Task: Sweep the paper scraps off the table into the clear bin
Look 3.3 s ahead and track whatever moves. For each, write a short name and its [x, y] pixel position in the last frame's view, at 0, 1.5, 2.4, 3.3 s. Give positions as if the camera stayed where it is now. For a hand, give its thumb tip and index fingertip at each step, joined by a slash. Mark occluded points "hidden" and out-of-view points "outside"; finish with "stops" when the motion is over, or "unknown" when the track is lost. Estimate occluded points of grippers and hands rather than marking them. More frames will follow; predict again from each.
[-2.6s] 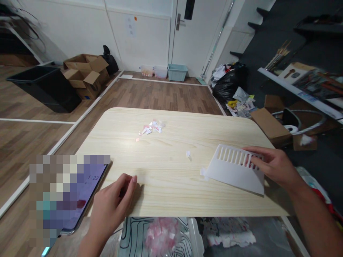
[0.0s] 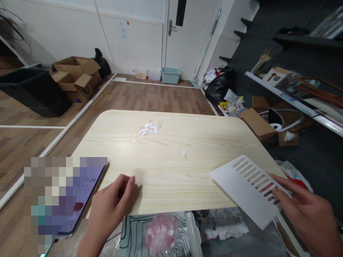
white slotted plastic scraper: [249, 189] [211, 172] [194, 161] [183, 189]
right hand: [270, 184]/[263, 177] [221, 164]/[218, 157] [204, 151]/[200, 146] [192, 170]/[182, 168]

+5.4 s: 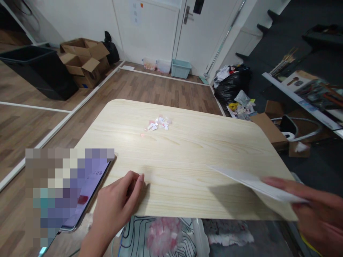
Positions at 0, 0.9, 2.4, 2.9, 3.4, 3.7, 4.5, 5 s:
white slotted plastic scraper: [257, 186] [208, 145] [222, 164] [241, 201] [259, 191] [215, 161] [200, 161] [191, 186]
white paper scrap: hidden [181, 150] [199, 169] hidden hidden hidden hidden hidden
right hand: [274, 190]/[267, 176] [231, 145]/[220, 144] [252, 168]/[240, 168] [275, 205]/[261, 203] [285, 200]/[283, 185] [228, 157]/[221, 142] [212, 152]/[203, 138] [201, 172]/[187, 163]

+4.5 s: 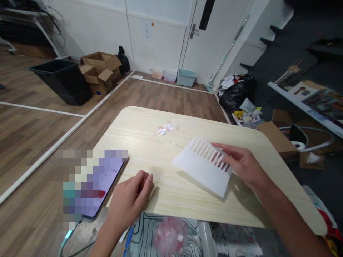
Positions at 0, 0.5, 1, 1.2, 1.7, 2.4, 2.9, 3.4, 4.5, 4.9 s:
white slotted plastic scraper: [206, 165] [197, 189] [198, 135] [185, 143] [241, 208] [215, 136] [198, 146] [212, 165] [208, 167] [218, 171]
right hand: [218, 157]/[209, 144] [207, 176]/[194, 167] [216, 136]/[205, 126] [206, 140]/[196, 141] [271, 221]/[257, 211] [229, 134]/[223, 123] [204, 137]/[196, 131] [216, 151]/[208, 147] [218, 158]/[210, 150] [229, 162]/[220, 153]

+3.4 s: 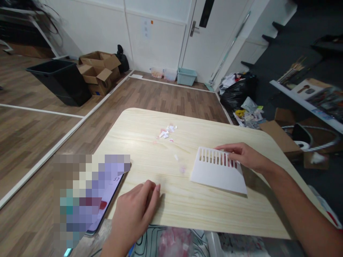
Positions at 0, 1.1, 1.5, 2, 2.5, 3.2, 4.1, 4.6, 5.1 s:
white slotted plastic scraper: [219, 170] [214, 173] [225, 177] [232, 175] [232, 175] [232, 178] [247, 176] [207, 155] [210, 179]
right hand: [223, 156]/[213, 151] [225, 163]/[216, 155] [237, 168]/[226, 158] [245, 167]/[235, 157] [245, 168]/[235, 158] [246, 170]/[236, 161] [265, 171]/[258, 158] [220, 148]/[210, 138] [224, 171]/[212, 160]

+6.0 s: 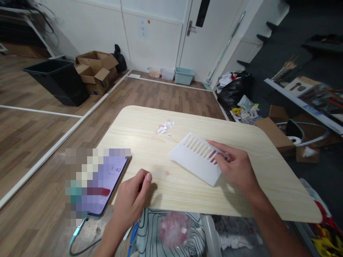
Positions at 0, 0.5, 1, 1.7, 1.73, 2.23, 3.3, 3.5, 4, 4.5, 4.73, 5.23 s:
white slotted plastic scraper: [197, 158] [202, 152] [196, 151] [189, 195] [190, 199] [195, 143] [277, 224] [221, 163] [181, 137] [189, 134] [178, 132] [199, 143]
right hand: [216, 154]/[206, 142] [217, 146]/[209, 135] [212, 144]/[203, 134] [200, 179]/[184, 172] [202, 180]/[186, 173] [218, 140]/[207, 141] [327, 244]/[305, 225] [251, 168]/[237, 160] [201, 137]/[191, 137] [210, 135]/[199, 135] [198, 133]/[189, 133] [223, 138]/[212, 141]

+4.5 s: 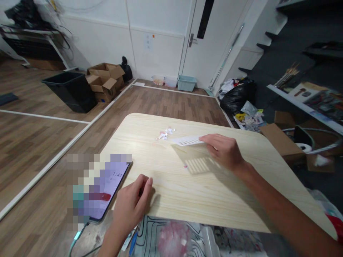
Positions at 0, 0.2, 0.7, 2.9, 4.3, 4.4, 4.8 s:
white slotted plastic scraper: [188, 141] [177, 139] [197, 150] hidden [193, 156] [198, 160] [210, 168]
pile of white and pink paper scraps: [166, 133] [166, 133] [166, 133] [166, 133] [158, 159] stops
right hand: [208, 142]/[197, 142] [197, 140]/[188, 140] [221, 145]/[209, 149] unknown

